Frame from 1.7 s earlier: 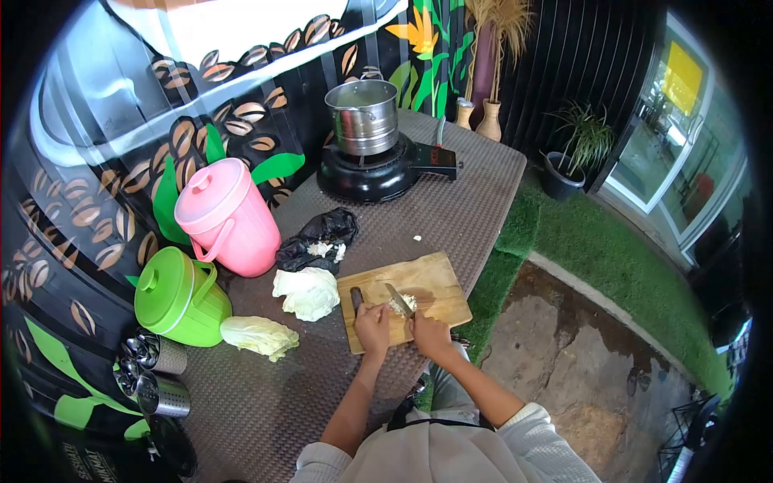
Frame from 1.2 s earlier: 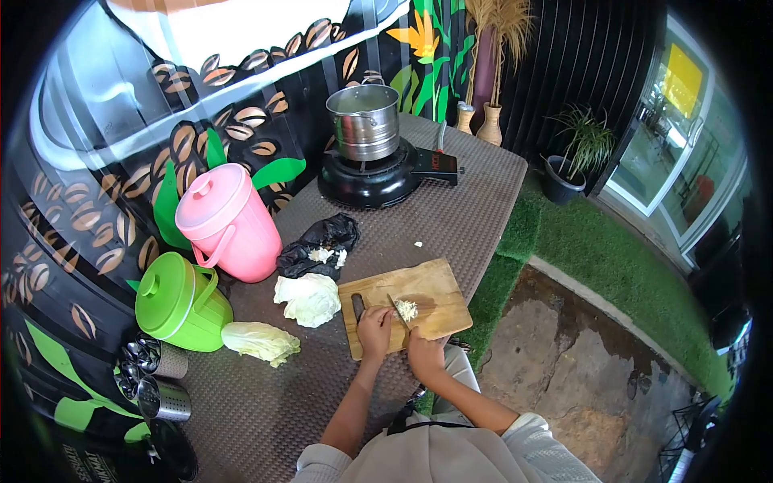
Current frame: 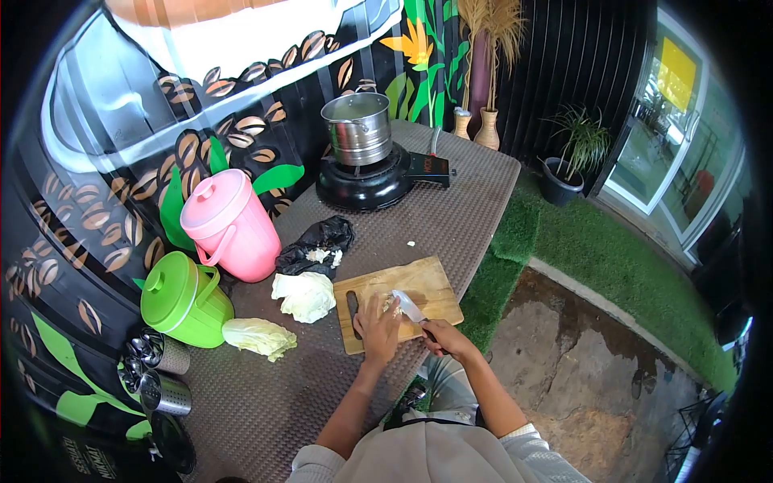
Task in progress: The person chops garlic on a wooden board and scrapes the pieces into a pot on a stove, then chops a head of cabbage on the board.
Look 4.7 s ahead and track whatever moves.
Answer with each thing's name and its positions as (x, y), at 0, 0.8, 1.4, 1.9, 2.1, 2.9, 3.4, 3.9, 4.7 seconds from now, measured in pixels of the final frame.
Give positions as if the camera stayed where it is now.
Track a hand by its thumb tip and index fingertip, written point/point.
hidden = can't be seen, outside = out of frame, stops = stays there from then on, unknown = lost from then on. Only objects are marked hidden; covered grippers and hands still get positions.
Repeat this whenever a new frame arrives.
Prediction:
black-handled kitchen knife: (414, 313) (420, 318) (416, 315) (411, 313) (409, 313) (420, 318) (425, 319) (420, 318) (432, 302)
left hand: (400, 318)/(398, 302) (395, 313)/(394, 306) (403, 319)/(398, 304) (398, 317)/(399, 308) (416, 327)/(418, 311) (404, 316)/(401, 300) (393, 309)/(393, 303) (395, 307)/(393, 305) (385, 323)/(379, 310)
right hand: (423, 322)/(425, 337) (427, 331)/(435, 334) (424, 330)/(428, 340) (422, 332)/(435, 327) (419, 330)/(432, 324) (430, 335)/(443, 330) (437, 339)/(449, 334) (431, 336)/(444, 332) (437, 323)/(450, 314)

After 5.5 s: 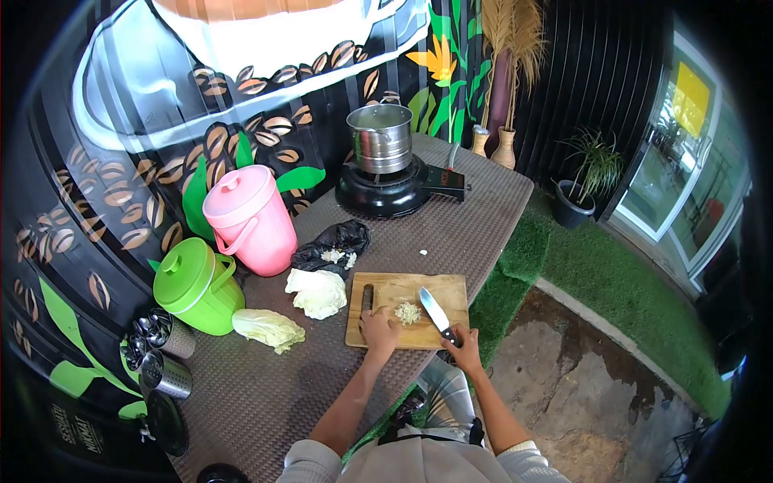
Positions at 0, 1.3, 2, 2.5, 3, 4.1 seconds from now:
black-handled kitchen knife: (438, 318) (447, 104) (410, 100) (383, 99) (375, 102) (393, 108)
wooden cutting board: (407, 310) (399, 130) (353, 108) (364, 103) (370, 96) (364, 80)
chopped garlic: (407, 313) (401, 125) (360, 102) (373, 97) (378, 96) (407, 107)
left hand: (392, 321)/(387, 308) (386, 124)/(382, 129) (340, 81)/(335, 102) (354, 80)/(344, 90) (360, 72)/(350, 80) (356, 68)/(346, 63)
right hand: (442, 342)/(451, 335) (457, 123)/(460, 126) (411, 114)/(413, 119) (395, 115)/(394, 106) (384, 125)/(384, 114) (394, 117)/(397, 111)

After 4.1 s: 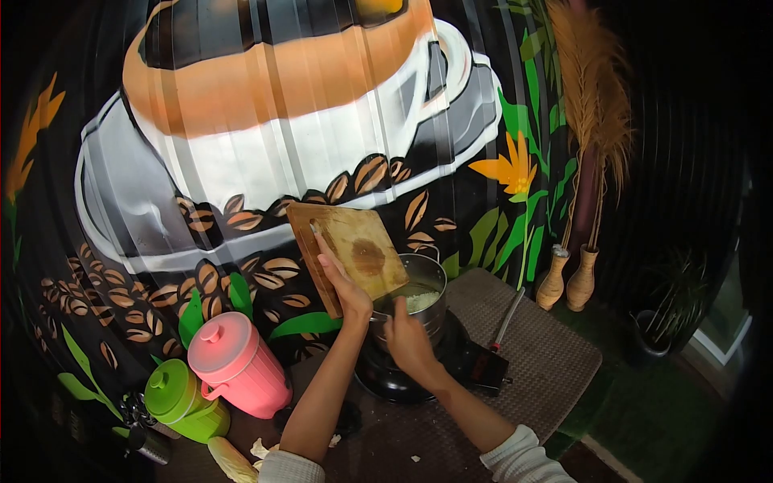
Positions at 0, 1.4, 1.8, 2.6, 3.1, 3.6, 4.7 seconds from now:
black-handled kitchen knife: (396, 302) (413, 276) (422, 286) (456, 441) outside outside outside
wooden cutting board: (350, 256) hidden (342, 278) (371, 458) outside outside outside
pale cabbage leaf: hidden hidden hidden (273, 459) (273, 459) (273, 459) outside
right hand: (392, 320)/(403, 305) (413, 310)/(422, 290) (424, 309)/(432, 297) (450, 461)/(454, 453) outside outside outside

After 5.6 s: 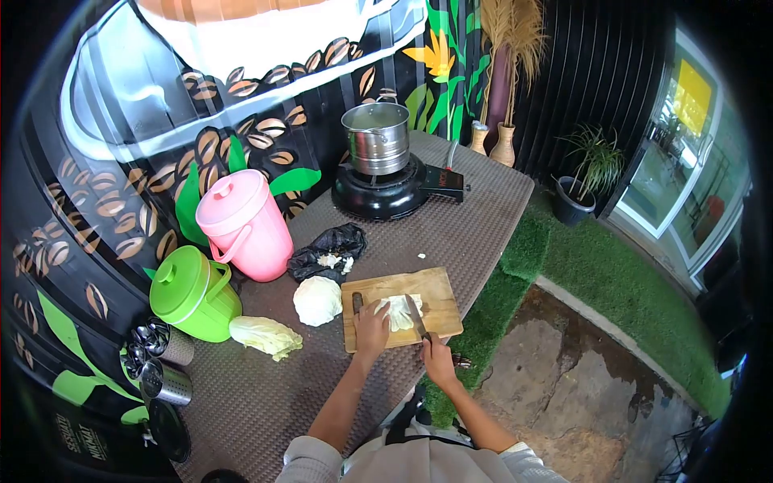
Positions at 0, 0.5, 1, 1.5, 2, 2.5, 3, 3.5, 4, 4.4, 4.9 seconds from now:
black-handled kitchen knife: (418, 321) (410, 306) (409, 312) (416, 331) (431, 323) (402, 322) (400, 316) (382, 314) (408, 304) (443, 311) (425, 317)
left hand: (388, 318)/(388, 304) (401, 313)/(396, 301) (401, 313)/(396, 302) (403, 314)/(398, 302) (394, 317)/(391, 305) (394, 318)/(391, 307) (392, 314)/(384, 301) (333, 290)/(318, 280) (369, 306)/(367, 293) (417, 322)/(415, 311) (413, 318)/(415, 303)
right hand: (424, 341)/(427, 336) (418, 322)/(421, 323) (421, 333)/(422, 330) (433, 363)/(434, 358) (439, 342)/(444, 339) (408, 345)/(416, 339) (410, 343)/(415, 331) (391, 331)/(397, 328) (412, 325)/(416, 322) (443, 334)/(448, 331) (429, 338)/(438, 334)

